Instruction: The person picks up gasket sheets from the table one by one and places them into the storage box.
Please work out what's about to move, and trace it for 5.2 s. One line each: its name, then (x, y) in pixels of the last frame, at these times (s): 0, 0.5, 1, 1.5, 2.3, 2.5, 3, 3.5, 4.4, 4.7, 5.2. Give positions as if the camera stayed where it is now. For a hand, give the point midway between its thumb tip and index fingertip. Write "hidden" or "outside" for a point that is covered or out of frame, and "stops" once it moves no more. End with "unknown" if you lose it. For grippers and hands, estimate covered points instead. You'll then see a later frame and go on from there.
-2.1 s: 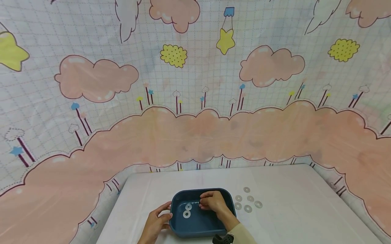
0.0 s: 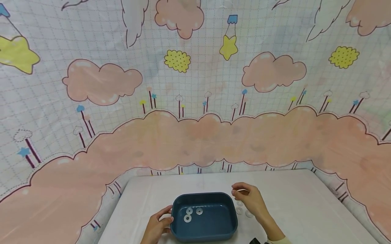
gray ring gasket: (259, 208) (259, 208) (259, 208) (259, 208) (259, 208) (259, 208) (260, 207) (260, 206) (263, 209) (262, 206) (256, 199)
right hand: (228, 188) (243, 190) (254, 192) (256, 195) (258, 204) (257, 205) (257, 207) (256, 207) (261, 207) (260, 205) (254, 198)

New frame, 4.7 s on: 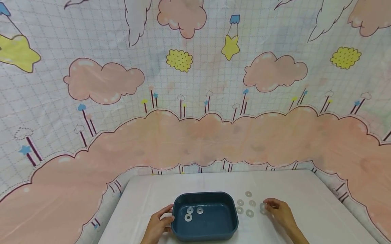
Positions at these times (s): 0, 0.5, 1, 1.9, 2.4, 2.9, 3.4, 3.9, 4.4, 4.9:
gray ring gasket: (263, 206) (257, 199) (253, 197) (242, 196) (232, 193) (223, 194) (214, 199) (206, 204) (202, 209) (202, 218)
right hand: (261, 204) (255, 197) (251, 195) (240, 193) (230, 190) (220, 191) (211, 196) (204, 201) (199, 207) (200, 211)

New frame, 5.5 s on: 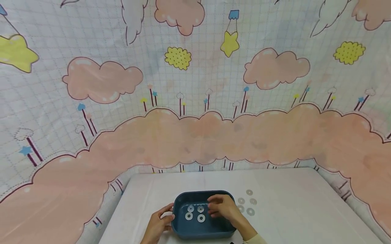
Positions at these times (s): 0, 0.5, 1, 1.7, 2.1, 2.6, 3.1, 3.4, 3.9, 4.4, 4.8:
right hand: (203, 203) (210, 196) (217, 191) (231, 187) (242, 188) (249, 187) (249, 187) (248, 187) (247, 190) stops

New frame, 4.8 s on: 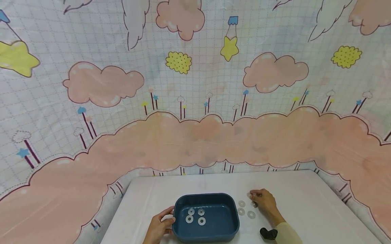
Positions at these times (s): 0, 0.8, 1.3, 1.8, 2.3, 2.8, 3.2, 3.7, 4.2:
gray ring gasket: (250, 195) (252, 198) (253, 195) (250, 192) (246, 193) (238, 192) (228, 195) (218, 200) (208, 203)
right hand: (247, 194) (250, 197) (250, 194) (247, 190) (243, 190) (235, 190) (226, 192) (215, 196) (205, 200)

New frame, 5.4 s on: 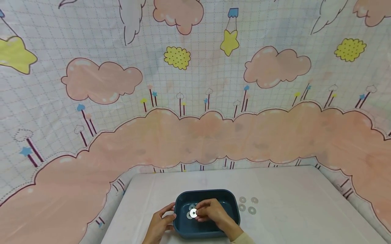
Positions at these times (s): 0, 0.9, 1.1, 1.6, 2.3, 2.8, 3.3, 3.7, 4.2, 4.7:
gray ring gasket: (194, 213) (195, 222) stops
right hand: (191, 210) (190, 216) (192, 213) (200, 207) (215, 198) (227, 192) (237, 188) (244, 188) (250, 190) (252, 192)

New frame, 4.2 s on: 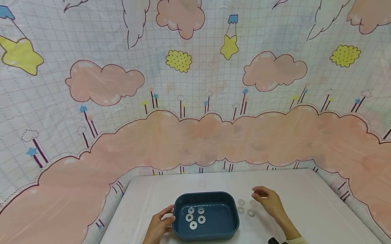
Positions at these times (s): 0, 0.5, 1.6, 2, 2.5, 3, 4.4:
right hand: (248, 192) (251, 194) (250, 201) (250, 202) (252, 204) (253, 202) (248, 192)

